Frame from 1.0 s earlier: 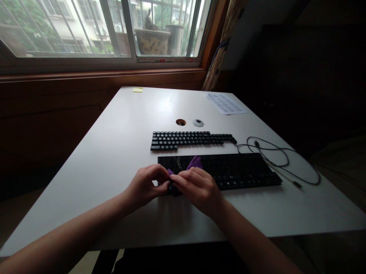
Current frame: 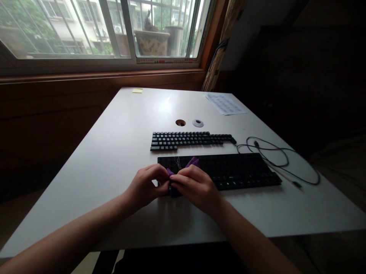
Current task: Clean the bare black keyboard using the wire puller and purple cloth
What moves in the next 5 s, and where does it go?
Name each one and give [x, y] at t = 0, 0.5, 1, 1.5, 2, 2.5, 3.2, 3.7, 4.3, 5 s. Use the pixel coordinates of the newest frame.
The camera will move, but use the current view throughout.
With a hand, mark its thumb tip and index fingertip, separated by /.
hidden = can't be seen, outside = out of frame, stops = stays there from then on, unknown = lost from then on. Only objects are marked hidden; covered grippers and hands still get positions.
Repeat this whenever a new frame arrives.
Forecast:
left hand: [167, 182]/[168, 181] [168, 182]/[165, 179] [171, 185]/[172, 180] [172, 186]/[173, 179] [170, 183]/[171, 175] [172, 182]/[170, 177] [171, 183]/[169, 178] [172, 181]/[171, 177] [171, 180]/[167, 175] [170, 176]/[168, 172]
right hand: [177, 186]/[170, 178] [185, 178]/[182, 173] [180, 184]/[175, 176] [183, 182]/[179, 175] [184, 180]/[181, 173] [180, 184]/[175, 177] [183, 183]/[178, 179] [181, 184]/[175, 178] [186, 178]/[182, 171] [203, 163]/[201, 159]

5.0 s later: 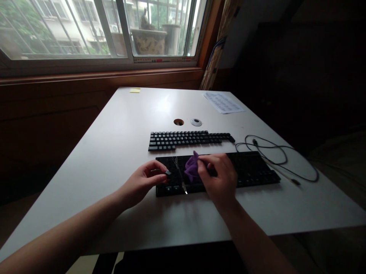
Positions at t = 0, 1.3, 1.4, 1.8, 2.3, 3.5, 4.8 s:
black keycap: [168, 173] [183, 156] [184, 150] [180, 150] [181, 149] [177, 148] [177, 148]
left hand: [168, 177]/[166, 173] [167, 171]/[167, 174] stops
right hand: [201, 163]/[199, 159] [187, 158]/[186, 154] [185, 152]/[185, 149] [181, 151]/[181, 150] [182, 151]/[182, 149] [181, 151]/[177, 148] [181, 150]/[178, 147]

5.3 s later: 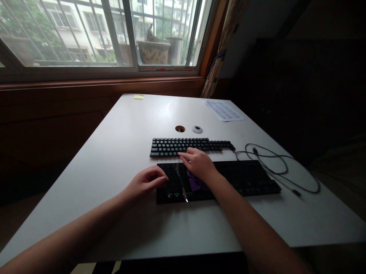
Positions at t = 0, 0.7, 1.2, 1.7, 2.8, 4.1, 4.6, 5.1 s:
purple cloth: [195, 182] [195, 182] [196, 181] [196, 180] hidden [256, 178] stops
wire keycap puller: [181, 183] [181, 183] [182, 182] [196, 163] hidden [216, 184] [220, 182] [217, 180]
left hand: [167, 178]/[166, 182] [167, 178]/[166, 182] [164, 176]/[164, 179] [163, 172]/[162, 176] [160, 170]/[161, 170] [161, 179]/[164, 171] stops
right hand: [182, 157]/[178, 154] [184, 156]/[181, 153] [183, 179]/[171, 177] [191, 166]/[188, 165] unknown

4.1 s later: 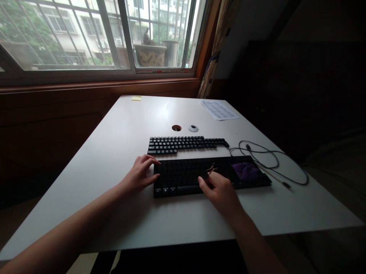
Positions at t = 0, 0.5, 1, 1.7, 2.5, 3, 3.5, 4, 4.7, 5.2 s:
wire keycap puller: [209, 177] [213, 174] [210, 173] [212, 173] [184, 163] [178, 163] [179, 164] [180, 167] [182, 177] [182, 170]
left hand: [158, 175]/[161, 167] [158, 175]/[161, 167] [158, 174]/[161, 166] [158, 175]/[161, 167] [162, 178]/[164, 172] [161, 175]/[161, 172] [161, 173]/[159, 173] [161, 171]/[159, 170] [161, 174]/[160, 172] [162, 176]/[160, 175]
right hand: [201, 179]/[209, 189] [206, 173]/[210, 183] [209, 170]/[212, 183] [209, 173]/[211, 183] [185, 160]/[183, 172] [180, 161]/[176, 173] [181, 163]/[176, 173] [181, 167]/[174, 174] [182, 182]/[174, 173] [186, 170]/[175, 172]

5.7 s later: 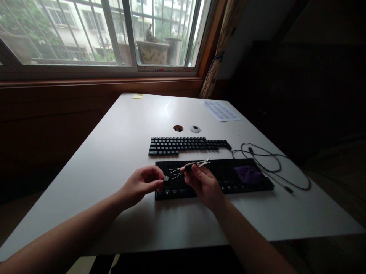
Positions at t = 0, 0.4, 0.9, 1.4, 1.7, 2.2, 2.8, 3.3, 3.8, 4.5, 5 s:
wire keycap puller: [189, 167] [198, 169] [191, 168] [186, 172] [188, 171] [182, 174] [178, 183] [183, 179] [181, 185] [192, 181] [193, 156]
black keycap: [166, 179] [163, 171] [166, 174] [170, 182] [169, 179] [169, 181] [170, 184] [169, 185] [170, 187] [175, 179] [187, 154]
right hand: [192, 165]/[184, 170] [196, 167]/[196, 168] [183, 174]/[190, 169] [176, 178]/[183, 173] [177, 177]/[186, 172] [171, 186]/[184, 178] [170, 191]/[183, 186] [170, 190]/[183, 175] [170, 192]/[177, 176] [178, 183]/[187, 168] [189, 157]/[186, 150]

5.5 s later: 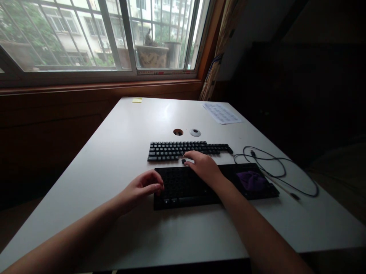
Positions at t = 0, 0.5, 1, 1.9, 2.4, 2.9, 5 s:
wire keycap puller: [190, 162] [192, 164] [189, 164] [184, 164] [192, 161] [186, 165] [229, 143]
right hand: [188, 161]/[184, 156] [192, 165]/[185, 161] [191, 166]/[183, 160] [186, 165]/[181, 158] [192, 161]/[186, 155] [189, 166]/[181, 158] [224, 141]/[221, 142]

